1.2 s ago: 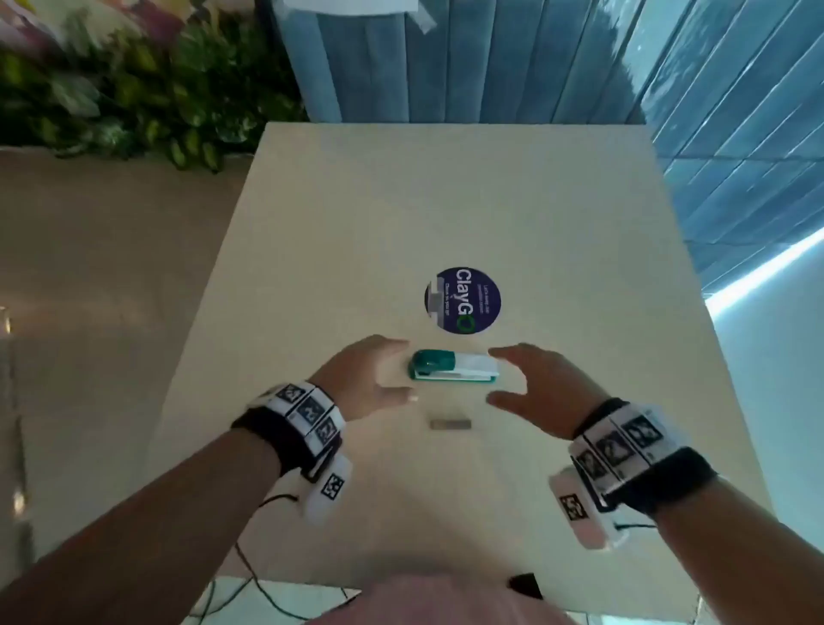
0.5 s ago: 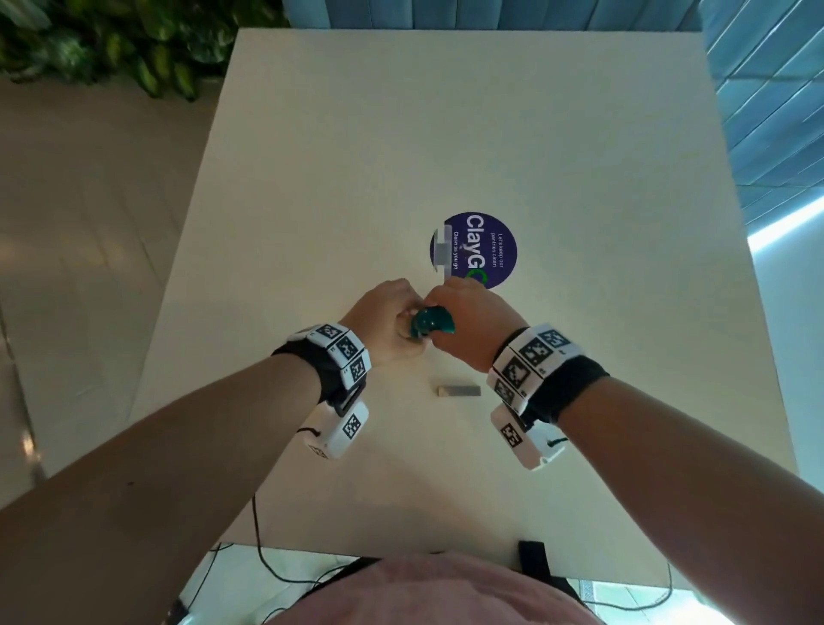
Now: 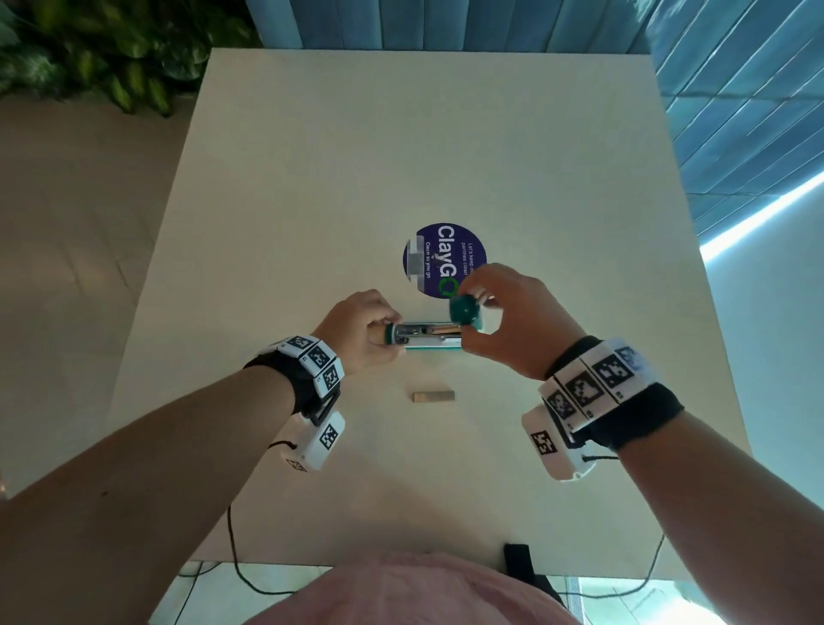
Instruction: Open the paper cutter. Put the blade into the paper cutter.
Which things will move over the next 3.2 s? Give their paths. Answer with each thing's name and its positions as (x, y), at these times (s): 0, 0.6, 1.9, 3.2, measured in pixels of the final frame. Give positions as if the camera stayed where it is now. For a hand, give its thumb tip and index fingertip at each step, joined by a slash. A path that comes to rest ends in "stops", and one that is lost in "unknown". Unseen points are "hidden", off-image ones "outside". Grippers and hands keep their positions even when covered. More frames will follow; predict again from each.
green and white stapler: (435, 332) (470, 337) stops
small metal strip of staples: (433, 396) (433, 396) (425, 349) hidden
left hand: (402, 351)/(401, 326) (397, 351)/(401, 325) (427, 363)/(430, 356) (388, 354)/(392, 329)
right hand: (463, 333)/(459, 305) (540, 352)/(537, 332) stops

